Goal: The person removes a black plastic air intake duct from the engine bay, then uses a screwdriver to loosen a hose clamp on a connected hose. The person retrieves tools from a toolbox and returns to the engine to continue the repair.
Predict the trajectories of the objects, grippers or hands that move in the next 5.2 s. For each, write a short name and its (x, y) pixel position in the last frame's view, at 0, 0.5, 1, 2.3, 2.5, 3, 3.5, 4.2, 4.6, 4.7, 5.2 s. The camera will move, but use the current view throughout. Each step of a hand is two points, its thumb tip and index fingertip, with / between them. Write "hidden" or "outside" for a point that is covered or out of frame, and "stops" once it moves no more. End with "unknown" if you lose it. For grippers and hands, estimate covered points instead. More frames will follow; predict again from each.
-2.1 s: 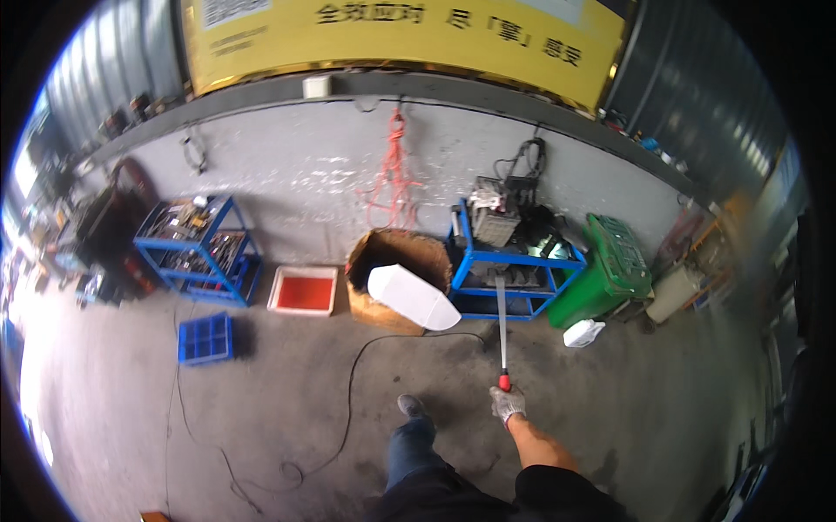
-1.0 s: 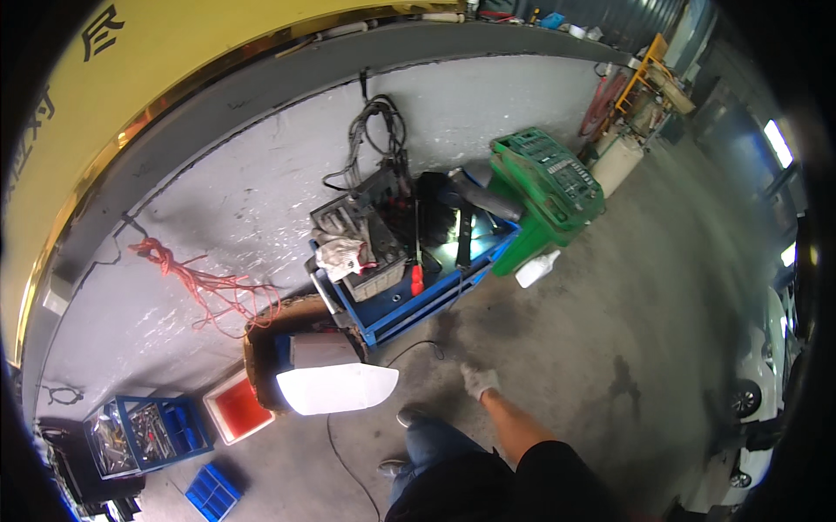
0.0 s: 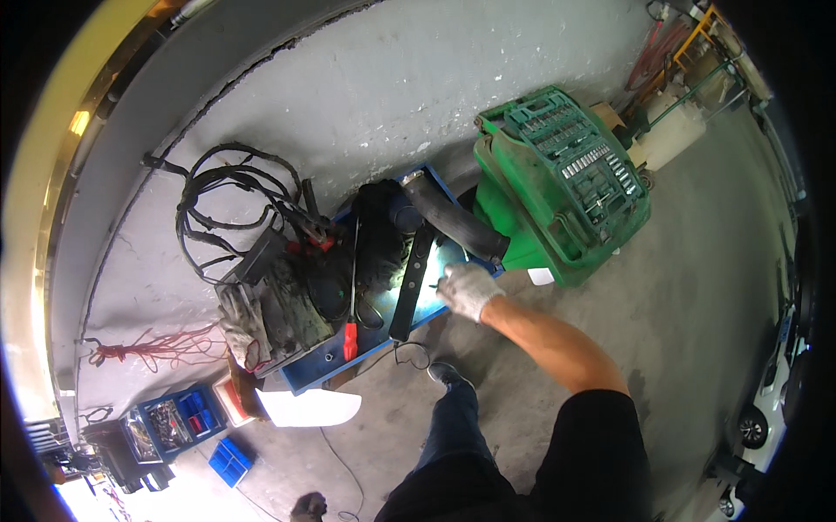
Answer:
black-handled ratchet wrench with extension: (313, 505) (383, 418) (410, 407) (673, 273) (672, 269) (680, 242) (578, 235) (347, 333) (391, 263) (383, 261) (345, 279)
left hand: (317, 497)/(321, 493) (387, 411)/(390, 402) (425, 381)/(431, 375) (572, 133)/(565, 139) (574, 132)/(557, 131) (575, 159)/(561, 157) (588, 255)/(579, 264) (356, 335)/(349, 338) (390, 272)/(371, 254) (381, 266)/(369, 254) (353, 279)/(318, 268)
right hand: (449, 295)/(453, 292) (416, 411)/(417, 400) (444, 344)/(437, 343) (668, 249)/(663, 266) (666, 246)/(662, 263) (671, 219)/(666, 225) (596, 227)/(583, 222) (612, 271)/(610, 275) (634, 294)/(636, 298) (628, 297)/(629, 300) (624, 293)/(624, 299)

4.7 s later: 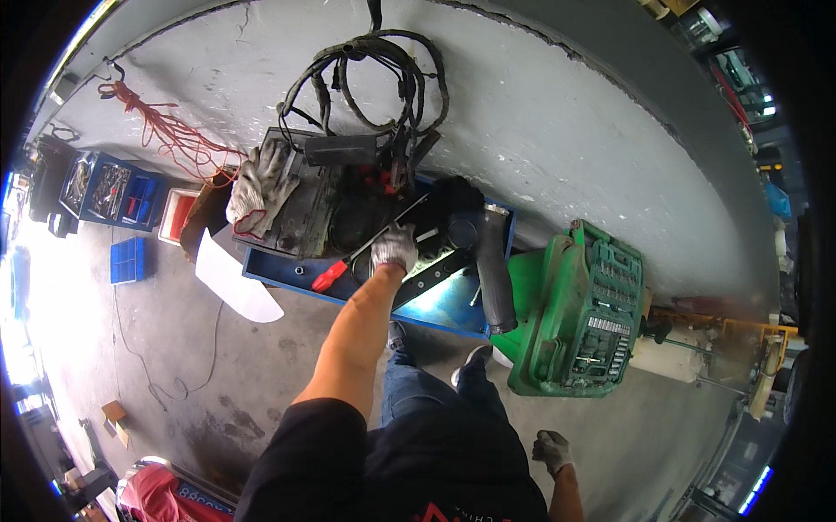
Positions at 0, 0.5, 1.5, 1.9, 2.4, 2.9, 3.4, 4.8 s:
black-handled ratchet wrench with extension: (414, 240) (381, 229) (363, 422) (374, 443) (381, 450) (387, 464) (392, 409) (409, 404)
left hand: (409, 243)/(409, 224) (387, 236)/(370, 200) (372, 420)/(368, 423) (384, 438)/(379, 441) (391, 445)/(387, 448) (395, 458)/(392, 461) (395, 423)/(386, 421) (433, 394)/(421, 383)
right hand: (542, 434)/(540, 435) (541, 427)/(536, 430) (613, 301)/(609, 300) (599, 285)/(598, 290) (597, 287)/(598, 287) (597, 292)/(598, 293) (624, 301)/(619, 302) (601, 357)/(608, 341)

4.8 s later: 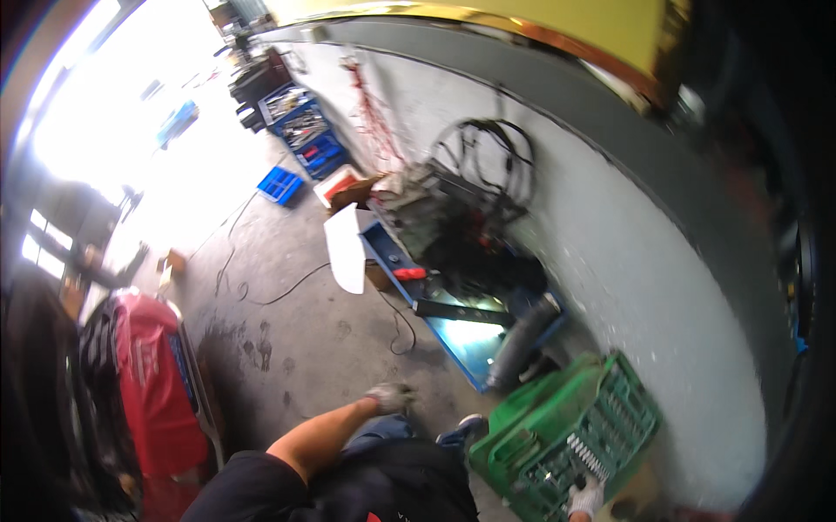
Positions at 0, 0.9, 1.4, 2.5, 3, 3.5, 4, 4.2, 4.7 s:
black-handled ratchet wrench with extension: (404, 395) (271, 358) hidden (234, 211) (233, 197) (232, 182) (236, 158) (224, 165) (196, 235)
slip-joint pliers: hidden hidden hidden (296, 98) (296, 98) (296, 104) (240, 103) (205, 152) (172, 220)
left hand: (425, 401)/(425, 392) (269, 351)/(276, 360) (248, 313)/(253, 319) (233, 209)/(232, 212) (227, 181)/(229, 187) (234, 181)/(235, 186) (235, 154)/(237, 161) (222, 164)/(224, 168) (197, 229)/(199, 235)
right hand: (578, 491)/(594, 483) (418, 364)/(430, 374) (261, 193)/(271, 198) (272, 114)/(277, 116) (310, 104)/(315, 105) (308, 103)/(310, 104) (250, 110)/(251, 113) (211, 158)/(215, 162) (179, 223)/(184, 225)

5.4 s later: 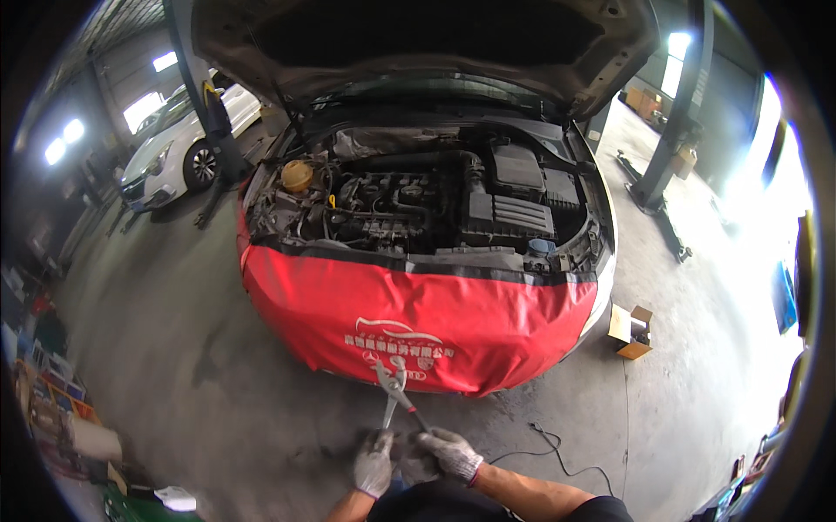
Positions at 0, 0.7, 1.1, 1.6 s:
black-handled ratchet wrench with extension: (387, 423) (455, 175) (440, 133) (449, 132)
slip-joint pliers: (405, 401) (491, 172) (493, 124) (480, 134)
left hand: (392, 446)/(393, 435) (442, 180)/(451, 181) (442, 128)/(438, 132) (452, 121)/(453, 132)
right hand: (422, 432)/(413, 433) (514, 186)/(510, 183) (493, 112)/(491, 116) (480, 115)/(479, 118)

